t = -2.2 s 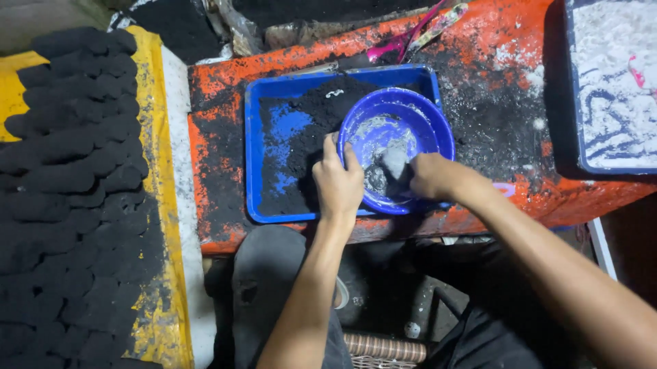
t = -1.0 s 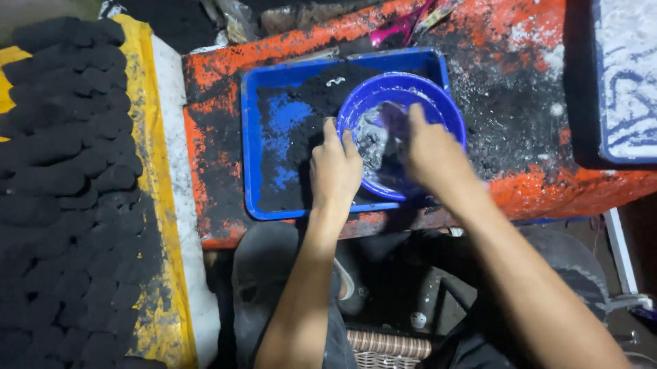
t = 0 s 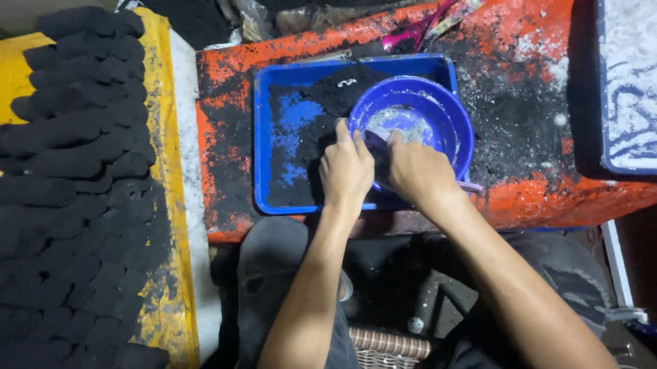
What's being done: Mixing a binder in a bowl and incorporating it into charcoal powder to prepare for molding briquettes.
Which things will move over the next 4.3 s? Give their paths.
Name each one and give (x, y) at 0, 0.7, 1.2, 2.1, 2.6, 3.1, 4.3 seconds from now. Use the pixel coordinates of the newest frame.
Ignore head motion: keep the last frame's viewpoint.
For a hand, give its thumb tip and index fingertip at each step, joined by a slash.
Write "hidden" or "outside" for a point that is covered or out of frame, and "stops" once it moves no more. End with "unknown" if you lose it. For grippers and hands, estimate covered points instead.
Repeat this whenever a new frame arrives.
light purple plastic rice paddle: (388, 155) (413, 122) (413, 170) (410, 141) (420, 115) (419, 167) (405, 121)
right hand: (398, 159)/(399, 152) (414, 140)/(419, 103) (415, 178)/(414, 173) (423, 159)/(416, 140) (431, 132)/(436, 105) (421, 178)/(428, 169) (418, 132)/(426, 109)

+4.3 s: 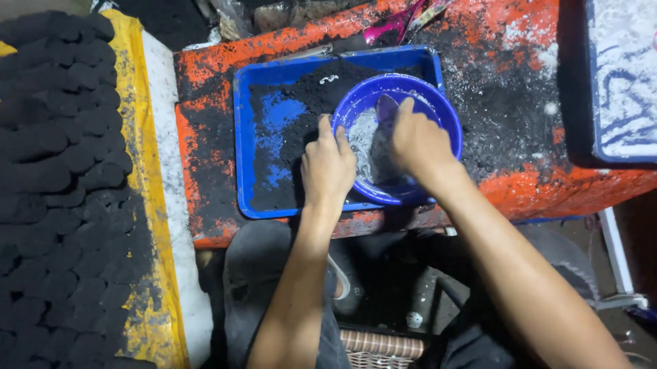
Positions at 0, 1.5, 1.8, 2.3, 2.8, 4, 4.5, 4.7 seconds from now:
light purple plastic rice paddle: (390, 118) (398, 151) (407, 145) (435, 165) (402, 168) (404, 125) (407, 130) (377, 146)
right hand: (403, 129)/(412, 105) (403, 158)/(405, 149) (419, 162)/(419, 137) (452, 159)/(451, 162) (398, 180)/(401, 173) (409, 141)/(416, 131) (424, 137)/(411, 123) (395, 146)/(384, 145)

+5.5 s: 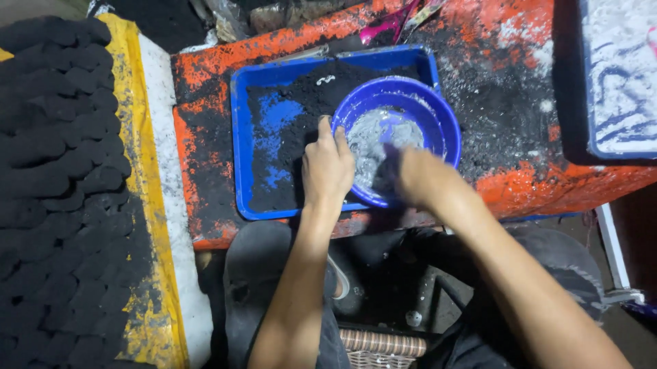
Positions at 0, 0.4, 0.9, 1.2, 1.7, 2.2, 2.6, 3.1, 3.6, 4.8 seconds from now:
light purple plastic rice paddle: (398, 168) (422, 110) (410, 168) (382, 132) (403, 122) (411, 163) (373, 148) (412, 127) (420, 145) (415, 187)
right hand: (383, 174)/(391, 168) (437, 119)/(442, 106) (417, 175)/(415, 169) (392, 148)/(394, 135) (412, 130)/(419, 123) (419, 168)/(423, 167) (381, 158)/(384, 153) (428, 121)/(415, 105) (433, 148)/(447, 151) (403, 176)/(407, 188)

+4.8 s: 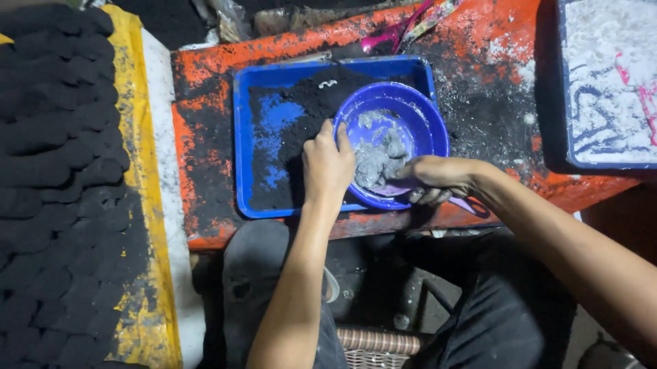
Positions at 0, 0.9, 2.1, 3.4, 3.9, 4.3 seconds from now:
light purple plastic rice paddle: (411, 188) (400, 170) (409, 150) (407, 151) (400, 147) (387, 132)
left hand: (339, 128)/(336, 125) (337, 127)/(331, 123) (360, 117)/(370, 103) (360, 151)/(367, 135) (371, 128)/(368, 121) (371, 119)/(361, 118)
right hand: (400, 177)/(404, 189) (394, 160)/(399, 175) (423, 105)/(384, 145) (428, 110)/(391, 149) (415, 110)/(384, 158) (401, 143)/(394, 132)

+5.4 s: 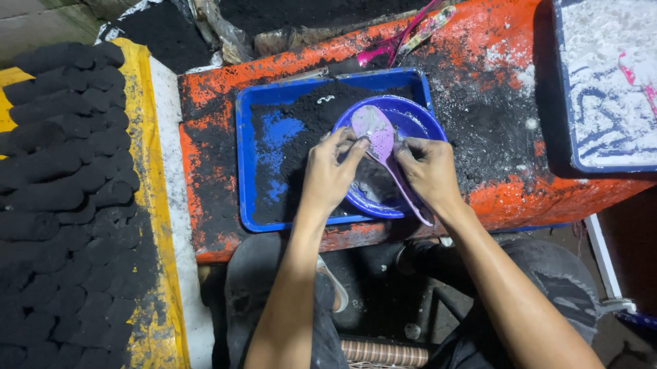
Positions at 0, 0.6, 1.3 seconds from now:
right hand: (399, 150)/(398, 166) (401, 140)/(400, 167) (387, 164)/(392, 130)

